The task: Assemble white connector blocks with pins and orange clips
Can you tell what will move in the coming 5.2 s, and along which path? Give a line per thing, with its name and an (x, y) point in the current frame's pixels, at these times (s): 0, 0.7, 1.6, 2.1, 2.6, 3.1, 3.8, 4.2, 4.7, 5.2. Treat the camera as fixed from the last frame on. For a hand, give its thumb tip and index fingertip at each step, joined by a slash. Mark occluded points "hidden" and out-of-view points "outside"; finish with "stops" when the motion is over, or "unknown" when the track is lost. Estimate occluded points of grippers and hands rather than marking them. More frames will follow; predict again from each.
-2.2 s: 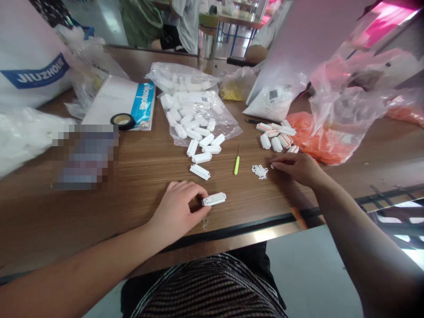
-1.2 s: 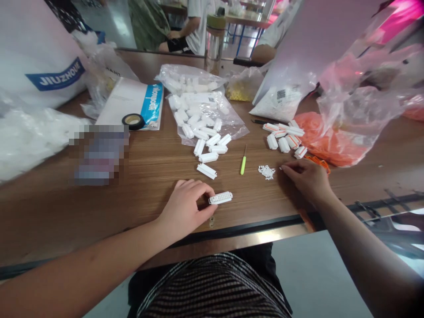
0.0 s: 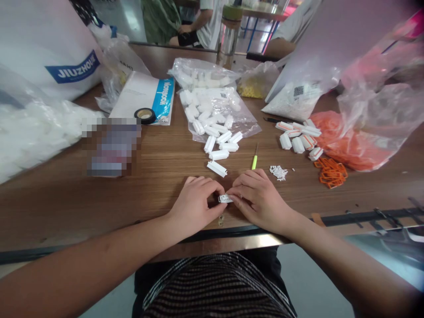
small white pin: (293, 170) (293, 170) (293, 170) (293, 170) (293, 170) (291, 168) (289, 167) (291, 168) (231, 192) hidden
right hand: (233, 196)/(229, 199) (235, 195)/(232, 196) (235, 195)/(235, 197) (233, 197)/(230, 199) (233, 206)/(225, 200) (281, 170)/(273, 167) (296, 169)/(291, 168) (297, 170)/(295, 169) (234, 195)/(235, 199) (234, 195)/(234, 199)

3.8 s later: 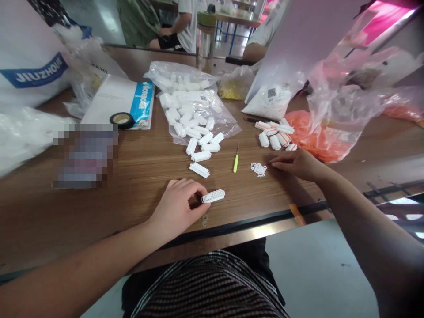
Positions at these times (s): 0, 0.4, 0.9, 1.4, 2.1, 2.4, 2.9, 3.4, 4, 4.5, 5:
small white pin: (269, 163) (271, 164) (212, 192) hidden hidden hidden hidden hidden hidden hidden hidden
right hand: (274, 165)/(271, 164) (275, 165)/(274, 165) (215, 194)/(216, 198) (216, 194)/(216, 198) (238, 179)/(233, 178) (261, 162)/(261, 163) (263, 162)/(264, 164) (265, 162)/(267, 164) (217, 192)/(220, 196) (217, 204)/(215, 205) (265, 159)/(266, 162)

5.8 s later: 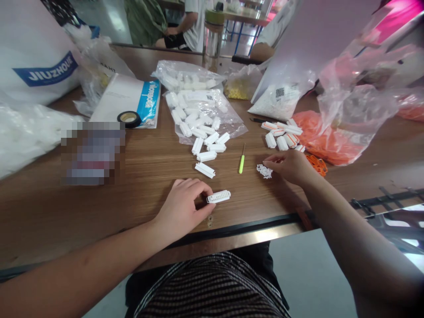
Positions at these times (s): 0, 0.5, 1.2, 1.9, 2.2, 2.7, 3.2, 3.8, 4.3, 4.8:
right hand: (266, 163)/(266, 164) (265, 163)/(265, 165) (228, 195)/(231, 198) (224, 195)/(226, 198) (224, 195)/(225, 198) (228, 201)/(221, 200) (262, 172)/(256, 168) (280, 168)/(281, 172) (280, 165)/(280, 167) (279, 164)/(278, 163)

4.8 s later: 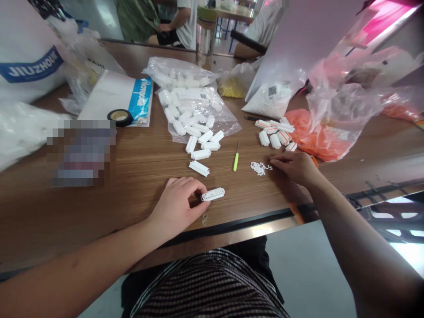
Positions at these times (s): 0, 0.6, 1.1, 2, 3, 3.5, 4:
right hand: (272, 162)/(271, 160) (223, 189)/(223, 193) (219, 191)/(218, 195) (272, 163)/(272, 166) (260, 167)/(264, 171) (221, 192)/(221, 196) (222, 193)/(218, 195)

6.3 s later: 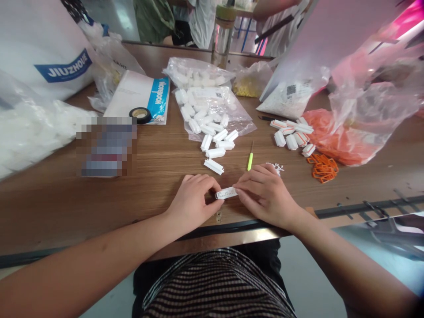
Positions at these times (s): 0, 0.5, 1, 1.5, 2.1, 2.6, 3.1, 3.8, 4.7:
right hand: (240, 191)/(236, 194) (272, 165)/(269, 167) (284, 167)/(284, 168) (251, 181)/(251, 185) (238, 189)/(236, 193) (243, 190)/(238, 191) (279, 165)/(280, 168) (284, 165)/(282, 165) (237, 189)/(238, 193)

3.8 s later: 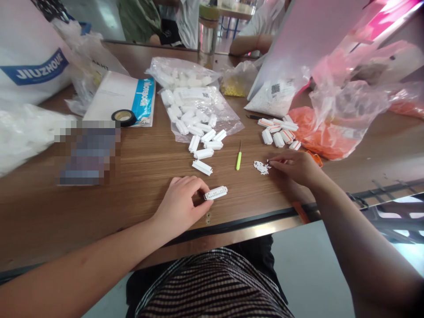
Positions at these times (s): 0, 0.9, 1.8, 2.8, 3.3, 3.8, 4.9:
right hand: (271, 163)/(270, 163) (225, 189)/(225, 193) (260, 161)/(258, 163) (263, 160)/(265, 162) (226, 187)/(226, 191) (229, 190)/(225, 192) (278, 167)/(280, 173)

